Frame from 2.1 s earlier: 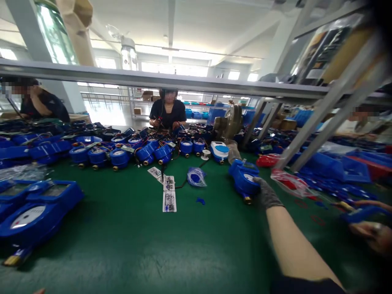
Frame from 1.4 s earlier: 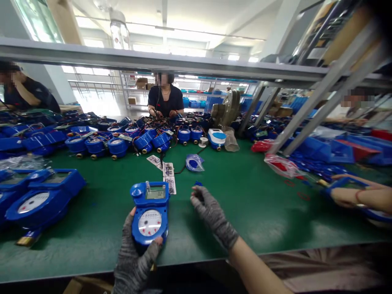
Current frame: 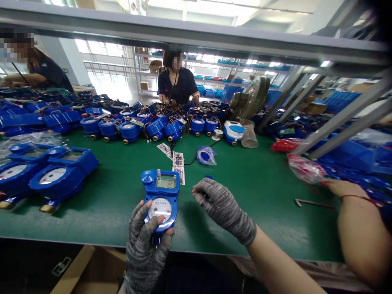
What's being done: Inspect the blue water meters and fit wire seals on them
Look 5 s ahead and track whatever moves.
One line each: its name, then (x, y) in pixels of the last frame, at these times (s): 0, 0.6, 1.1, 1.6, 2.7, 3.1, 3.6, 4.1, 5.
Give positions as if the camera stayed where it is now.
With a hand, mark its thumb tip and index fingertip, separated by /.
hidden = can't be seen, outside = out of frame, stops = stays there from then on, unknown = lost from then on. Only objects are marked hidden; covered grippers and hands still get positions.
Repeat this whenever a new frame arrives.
blue water meter: (160, 202) (159, 201) (160, 201) (161, 201) (155, 209) (153, 205) (161, 203) (160, 201) (156, 194)
left hand: (164, 227)/(162, 219) (163, 227)/(161, 218) (163, 229)/(161, 221) (163, 226)/(163, 220) (165, 228)/(139, 208) (165, 229)/(141, 210) (164, 226)/(142, 205) (162, 223)/(146, 199) (160, 216)/(161, 202)
right hand: (196, 194)/(194, 193) (175, 202)/(171, 199) (175, 215)/(170, 210) (215, 182)/(216, 182) (144, 199)/(147, 199) (141, 210)/(148, 206) (168, 196)/(163, 187) (216, 180)/(214, 180) (217, 183)/(216, 184)

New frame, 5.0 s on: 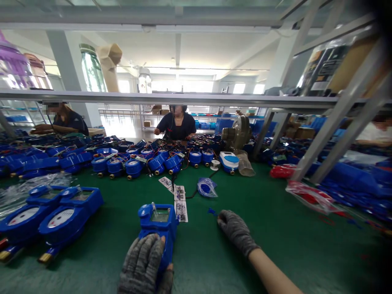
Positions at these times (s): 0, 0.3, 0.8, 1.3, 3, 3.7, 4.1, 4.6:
left hand: (162, 260)/(163, 241) (162, 255)/(164, 237) (169, 264)/(174, 246) (168, 269)/(168, 246) (140, 248)/(140, 234) (142, 243)/(142, 235) stops
right hand: (220, 218)/(220, 220) (220, 218)/(219, 220) (187, 224)/(185, 224) (181, 223)/(181, 225) (193, 243)/(192, 241) (219, 215)/(218, 216) (217, 213)/(216, 214) (180, 227)/(179, 226)

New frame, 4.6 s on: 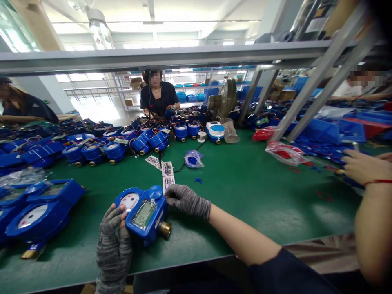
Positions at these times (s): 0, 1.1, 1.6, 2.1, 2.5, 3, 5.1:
green wire seal with pale blue tag: hidden hidden hidden hidden (160, 239) (197, 276) (152, 259)
left hand: (125, 223)/(127, 216) (124, 228)/(125, 218) (125, 224)/(128, 214) (100, 242)/(98, 226) (141, 261)/(125, 234) outside (88, 287)/(98, 289)
right hand: (167, 200)/(166, 200) (163, 203)/(166, 211) (165, 180)/(165, 183) (144, 158)/(146, 154) (163, 218)/(164, 202) unknown

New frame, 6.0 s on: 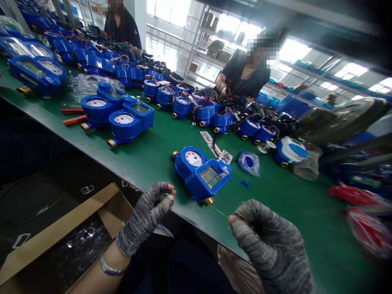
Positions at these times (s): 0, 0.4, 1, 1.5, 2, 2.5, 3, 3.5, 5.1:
green wire seal with pale blue tag: (225, 216) (225, 216) (222, 213) (202, 203) (209, 229) (214, 231) (214, 232) (213, 231) hidden
left hand: (173, 197)/(172, 189) (170, 195)/(170, 189) (172, 197)/(171, 190) (193, 200)/(191, 207) (194, 240)/(198, 242) (204, 222)/(197, 220) stops
right hand: (231, 219)/(236, 221) (230, 219)/(236, 224) (227, 213)/(231, 223) (207, 206)/(207, 202) (216, 225)/(213, 214) (218, 236)/(215, 223) stops

